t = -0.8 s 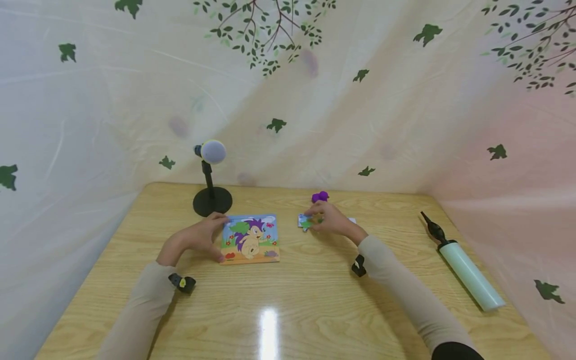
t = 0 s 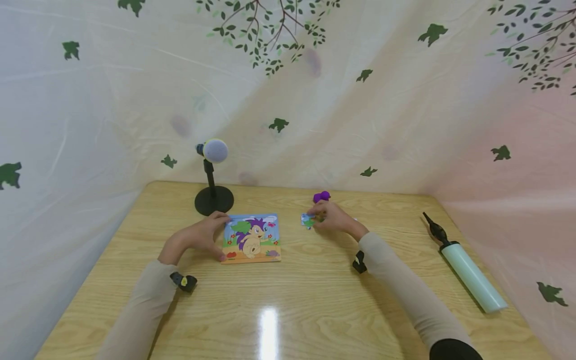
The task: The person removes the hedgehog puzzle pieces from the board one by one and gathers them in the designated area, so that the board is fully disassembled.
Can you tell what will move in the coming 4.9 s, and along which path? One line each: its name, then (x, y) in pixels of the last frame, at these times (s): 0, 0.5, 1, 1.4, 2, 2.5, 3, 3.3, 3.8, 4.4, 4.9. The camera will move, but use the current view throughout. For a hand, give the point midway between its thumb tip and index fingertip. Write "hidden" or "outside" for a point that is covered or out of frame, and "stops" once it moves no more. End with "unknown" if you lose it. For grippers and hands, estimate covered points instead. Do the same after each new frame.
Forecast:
right hand: (312, 221) (313, 221) (311, 222) (294, 225) (270, 236) (267, 238) stops

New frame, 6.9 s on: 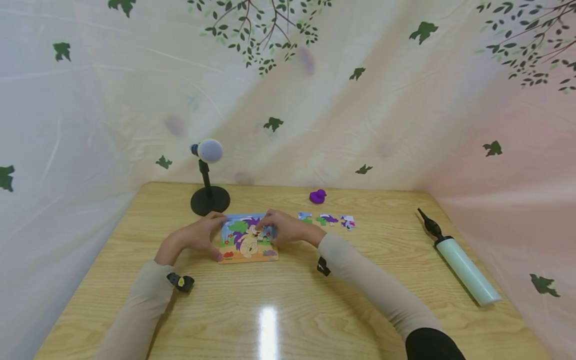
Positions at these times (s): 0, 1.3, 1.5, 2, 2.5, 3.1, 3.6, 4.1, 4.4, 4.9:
hedgehog snout and flower puzzle piece: (265, 234) (265, 235) (272, 233) (309, 228) (342, 229) (350, 233) (350, 235) stops
right hand: (265, 237) (266, 239) (272, 238) (308, 232) (340, 231) (348, 236) (350, 239) (352, 241) (351, 242) (345, 239)

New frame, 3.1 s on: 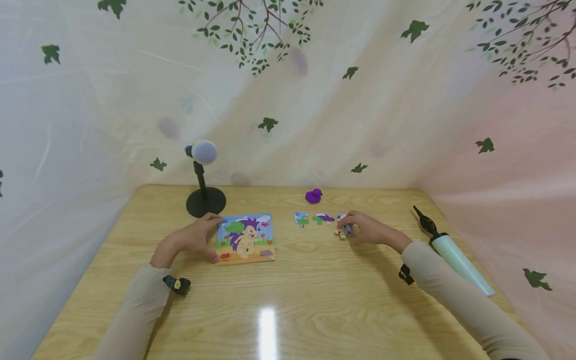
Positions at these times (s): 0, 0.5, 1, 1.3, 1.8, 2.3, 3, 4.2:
right hand: (344, 234) (346, 237) (348, 240) (347, 240) (341, 238) (302, 235) (250, 241) (240, 242)

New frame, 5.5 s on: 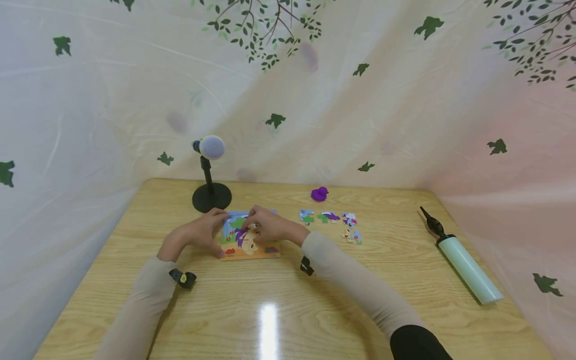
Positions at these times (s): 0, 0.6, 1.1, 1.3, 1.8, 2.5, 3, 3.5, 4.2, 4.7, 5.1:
beige hedgehog body puzzle piece: (250, 233) (256, 234) (275, 235) (290, 234) (317, 234) (333, 234) stops
right hand: (250, 235) (255, 234) (274, 235) (288, 233) (316, 233) (332, 234) (331, 235) (331, 235) (331, 236) (328, 233) (303, 231)

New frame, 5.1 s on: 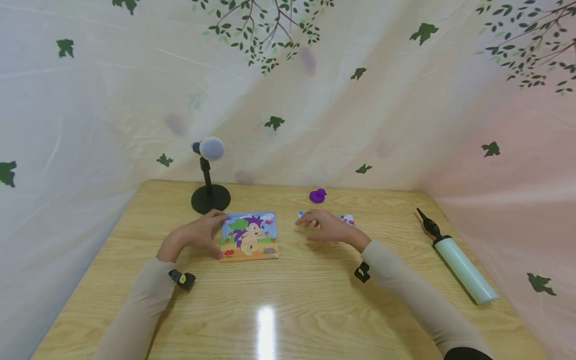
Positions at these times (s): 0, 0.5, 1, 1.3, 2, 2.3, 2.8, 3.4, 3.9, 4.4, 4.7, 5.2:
purple spines and grass puzzle piece: (231, 237) (231, 237) (231, 237) (231, 237) (231, 237) (233, 236) (234, 237) (235, 235) (245, 235) (271, 234) (285, 233) (303, 233)
right hand: (301, 232) (257, 236) (238, 237) (236, 238) (235, 238) (234, 238) (235, 238) (235, 236) (245, 238) (270, 236) (286, 234) (303, 234)

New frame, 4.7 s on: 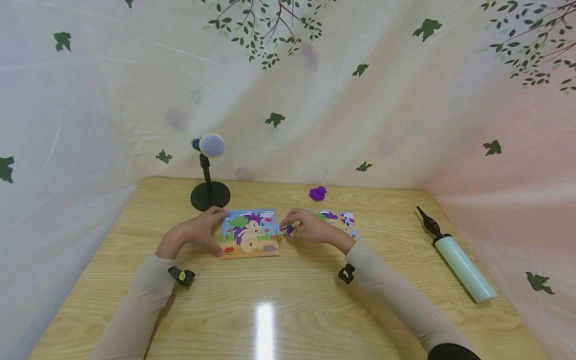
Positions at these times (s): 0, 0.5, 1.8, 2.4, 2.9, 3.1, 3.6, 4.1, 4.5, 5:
purple spines and grass puzzle piece: (285, 231) (303, 231) (310, 231) stops
right hand: (286, 232) (303, 232) (309, 233) (309, 233) (294, 235) (282, 238) (261, 242) (262, 245) stops

